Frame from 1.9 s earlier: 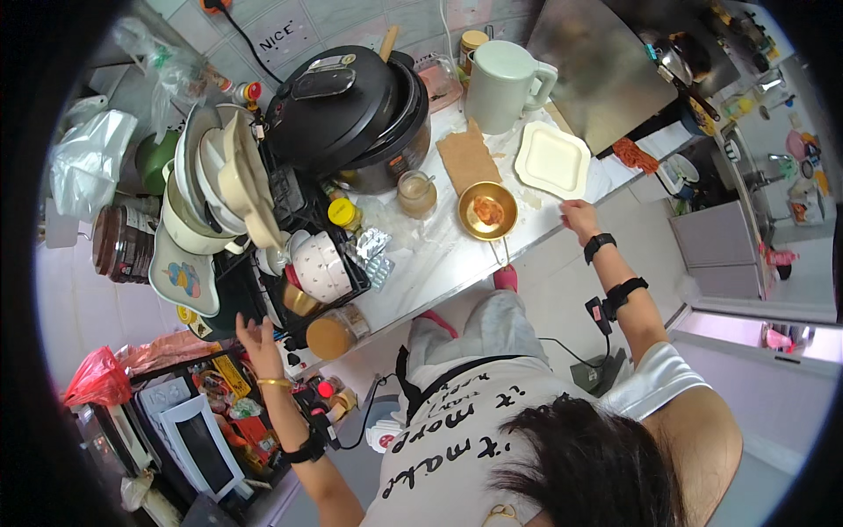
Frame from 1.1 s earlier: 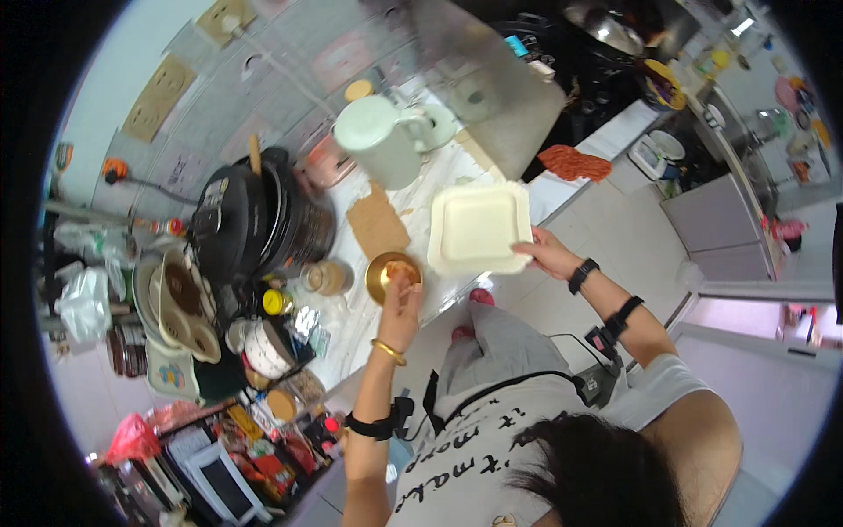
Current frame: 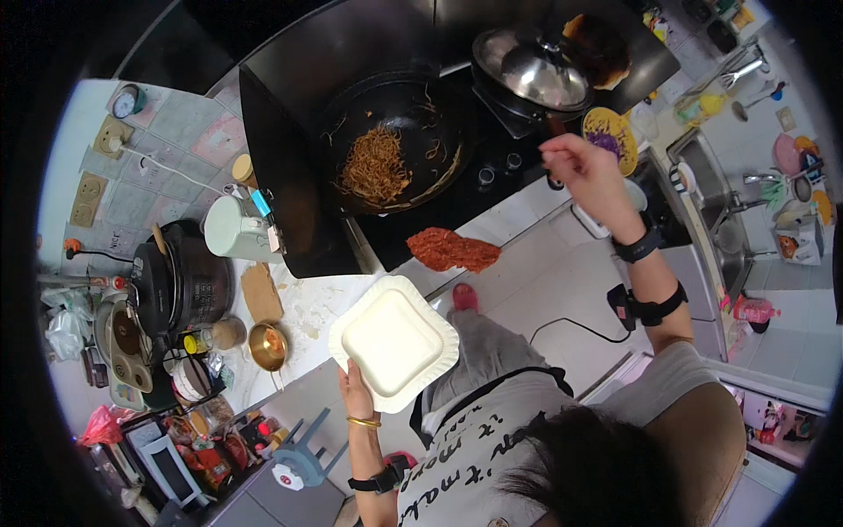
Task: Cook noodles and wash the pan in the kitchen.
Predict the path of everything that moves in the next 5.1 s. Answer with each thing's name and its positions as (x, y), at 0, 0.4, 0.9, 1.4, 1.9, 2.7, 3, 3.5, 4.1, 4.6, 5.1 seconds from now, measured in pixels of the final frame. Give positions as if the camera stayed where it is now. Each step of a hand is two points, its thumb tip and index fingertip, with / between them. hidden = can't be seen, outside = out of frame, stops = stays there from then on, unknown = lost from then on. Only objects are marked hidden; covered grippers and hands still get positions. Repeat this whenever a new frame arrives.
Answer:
cream square plate: (393, 344) (416, 341) (402, 368) (403, 354) (509, 313) (655, 232) (642, 243) (649, 241) (645, 263) (634, 264) (581, 282)
long metal spatula: hidden hidden hidden hidden (702, 71) (702, 71) (702, 71) (702, 71) (686, 65) (704, 82) (713, 161)
left hand: (352, 360)/(355, 347) (374, 356)/(378, 343) (362, 385)/(365, 372) (361, 372)/(373, 359) (487, 314)/(491, 308) (666, 224)/(652, 223) (653, 244)/(638, 238) (656, 252)/(643, 247) (646, 289)/(631, 289) (634, 295)/(619, 294) (576, 318)/(567, 316)
right hand: (554, 158)/(548, 149) (587, 219)/(581, 213) (496, 280)/(492, 277) (525, 297)/(523, 288) (677, 283)/(672, 281) (711, 252)/(705, 254) (704, 238)/(699, 239) (720, 160)/(714, 157) (690, 54)/(695, 52) (709, 66)/(716, 65) (720, 147)/(718, 141)

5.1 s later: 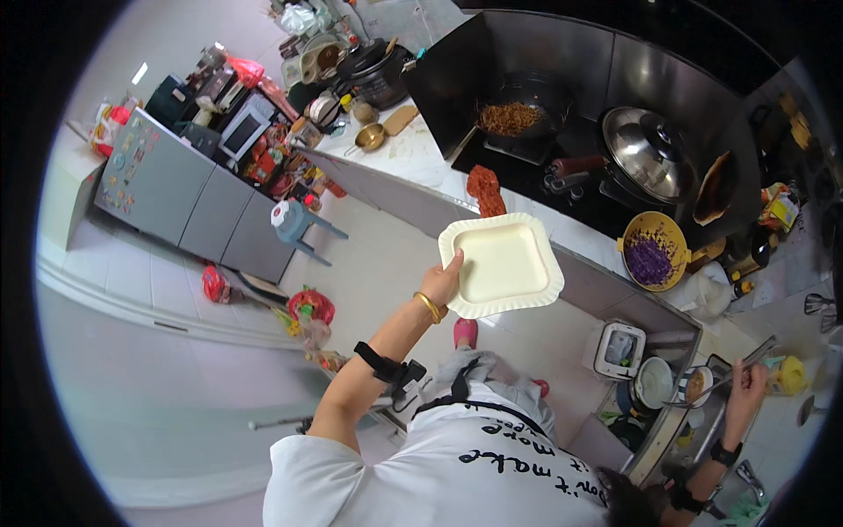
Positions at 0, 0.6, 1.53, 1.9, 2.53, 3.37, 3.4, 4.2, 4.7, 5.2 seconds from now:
cream square plate: (501, 265) (421, 204) (433, 178) (441, 179) (443, 177) (471, 147) (474, 145) (502, 104) (497, 108) (489, 120)
long metal spatula: (727, 377) (527, 85) (523, 88) (553, 91) (536, 119) (559, 96) (562, 93) (557, 66) (514, 50) (530, 60)
fried brown noodles: (508, 119) (508, 119) (493, 118) (488, 120) (481, 108) (494, 68) (494, 64) (459, 40) (497, 99) (492, 116)
left hand: (460, 251)/(467, 267) (393, 194)/(404, 204) (402, 175)/(412, 186) (411, 176)/(421, 187) (412, 175)/(422, 186) (427, 141)/(449, 153) (430, 139)/(452, 151) (465, 96)/(483, 108) (458, 102)/(480, 113) (447, 118)/(469, 128)
right hand: (745, 361)/(750, 359) (570, 110)/(578, 95) (556, 84)/(550, 77) (581, 75)/(582, 75) (570, 112)/(571, 119) (603, 105)/(601, 108) (605, 102)/(603, 105) (601, 57)/(602, 64) (554, 30)/(544, 23) (581, 42)/(570, 34)

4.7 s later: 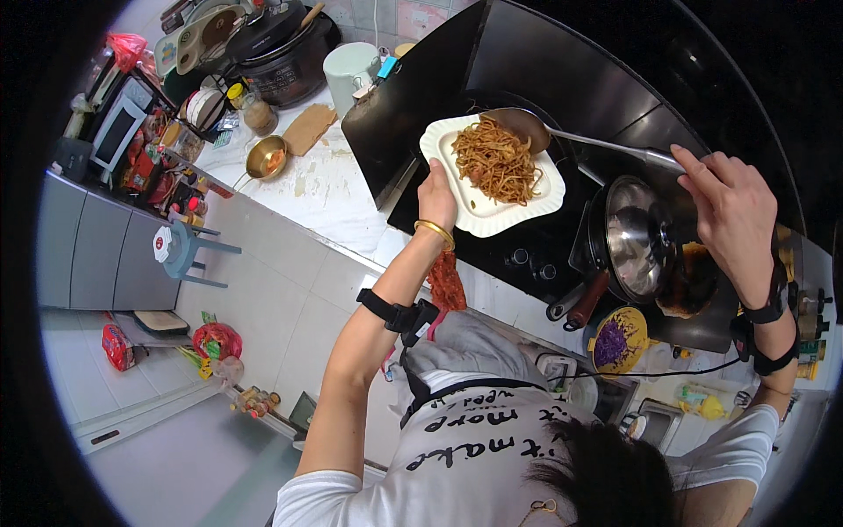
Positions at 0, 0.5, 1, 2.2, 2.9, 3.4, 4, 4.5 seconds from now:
cream square plate: (491, 175) (471, 184) (419, 251) (395, 268) (398, 272) (388, 279) (400, 270) (403, 265)
long metal spatula: (595, 142) (597, 154) (570, 125) (508, 122) (501, 124) (524, 131) (532, 160) (578, 158)
fried brown noodles: (497, 162) (476, 177) (419, 248) (395, 267) (399, 271) (390, 277) (402, 269) (406, 261)
left hand: (434, 156)/(456, 167) (408, 175)/(433, 184) (354, 254)/(376, 251) (335, 276)/(356, 271) (335, 282)/(355, 278) (331, 287)/(355, 285) (335, 273)/(358, 270) (339, 269)/(365, 270)
right hand: (693, 180)/(683, 154) (700, 201)/(692, 175) (616, 140)/(614, 130) (587, 101)/(565, 96) (576, 72)/(557, 74) (604, 95)/(587, 86) (598, 125)/(590, 121) (634, 135)/(638, 136)

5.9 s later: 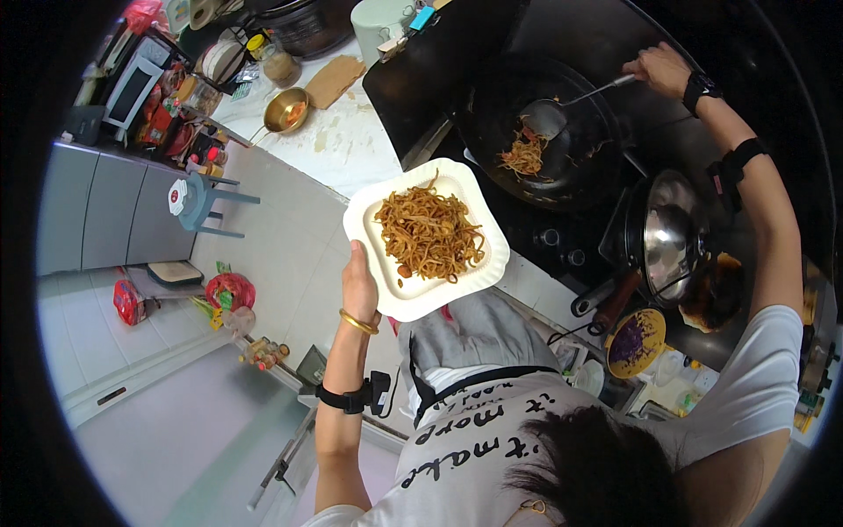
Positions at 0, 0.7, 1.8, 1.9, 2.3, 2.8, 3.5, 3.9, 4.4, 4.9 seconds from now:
cream square plate: (427, 240) (426, 236) (439, 230) (447, 227) (479, 206) (476, 208) (437, 241) (438, 236) (435, 240) (439, 234)
long metal spatula: (582, 97) (582, 147) (593, 132) (611, 131) (632, 164) (618, 146) (565, 107) (598, 146) (552, 135) (552, 134)
fried brown noodles: (429, 233) (428, 229) (444, 223) (452, 218) (485, 193) (480, 199) (438, 236) (440, 231) (437, 233) (442, 227)
left hand: (356, 241)/(383, 240) (356, 239)/(384, 239) (366, 222)/(397, 228) (371, 217)/(403, 222) (407, 186)/(439, 196) (404, 194)/(434, 201) (367, 246)/(388, 240) (366, 242)/(393, 239) (363, 244)/(390, 239) (365, 234)/(395, 234)
right hand: (640, 72)/(629, 70) (639, 136)/(634, 135) (667, 156)/(662, 149) (691, 164)/(685, 153) (753, 228)/(755, 200) (706, 187)/(699, 177) (625, 100)/(624, 97) (652, 137)/(655, 137) (615, 141)/(611, 138) (619, 143)/(612, 140)

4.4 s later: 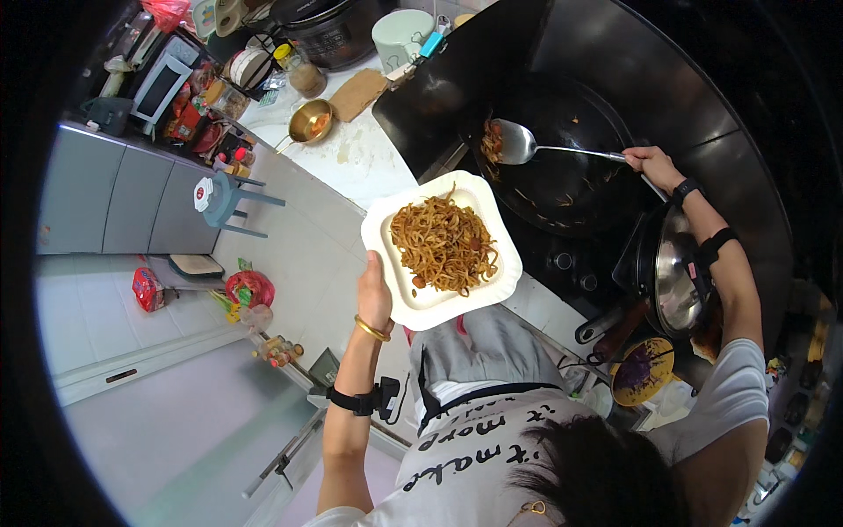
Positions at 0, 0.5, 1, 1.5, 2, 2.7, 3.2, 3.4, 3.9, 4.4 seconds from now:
cream square plate: (441, 250) (442, 249) (445, 251) (457, 245) (446, 246) (440, 244) (438, 242) (435, 243) (431, 245) (403, 250)
long metal spatula: (565, 150) (564, 150) (585, 185) (610, 146) (561, 118) (568, 144) (568, 146) (551, 162) (543, 193) (611, 175)
fried brown noodles: (444, 244) (448, 239) (460, 233) (469, 229) (449, 243) (442, 241) (443, 236) (444, 232) (443, 234) (408, 241)
left hand: (371, 251)/(399, 247) (374, 241)/(404, 243) (386, 228)/(417, 235) (393, 224)/(424, 229) (380, 247)/(406, 245) (372, 246)/(399, 246) (383, 237)/(403, 242) (385, 238)/(410, 243) (385, 243)/(409, 242) (354, 253)/(377, 248)
right hand: (627, 157)/(624, 154) (631, 159)/(625, 156) (705, 217)/(703, 191) (692, 192)/(687, 180) (632, 120)/(627, 109) (626, 122)/(622, 120) (640, 114)/(635, 111) (643, 130)/(639, 120) (660, 219)/(653, 193) (676, 235)/(671, 224)

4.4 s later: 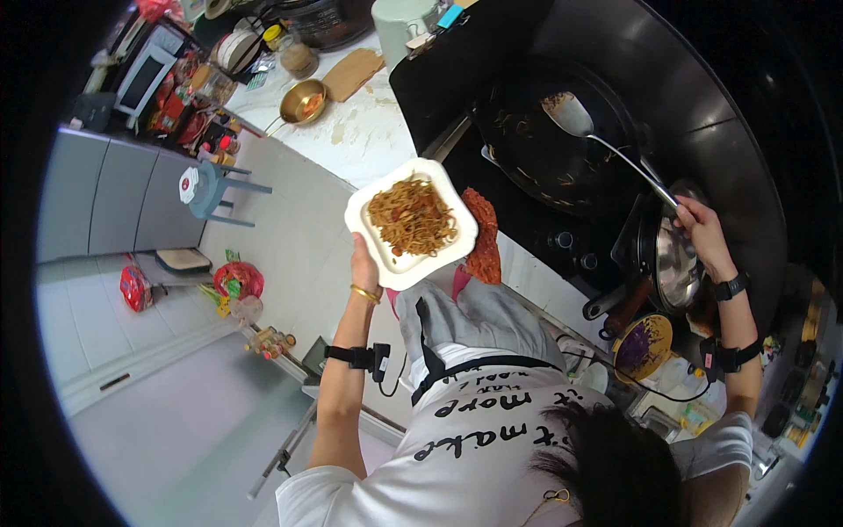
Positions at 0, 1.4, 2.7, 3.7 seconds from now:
cream square plate: (411, 224) (375, 134) (363, 457) hidden
long metal spatula: (614, 150) (561, 170) (496, 484) (575, 514)
black wok: (557, 137) (557, 137) (520, 464) (591, 504)
fried brown noodles: (412, 217) (379, 134) (369, 127) (369, 127)
left hand: (355, 232)/(378, 226) (343, 140)/(351, 147) (427, 488)/(452, 468) (622, 411)/(631, 394)
right hand: (678, 208)/(673, 198) (544, 195)/(544, 196) (455, 511)/(456, 511) outside/(540, 523)

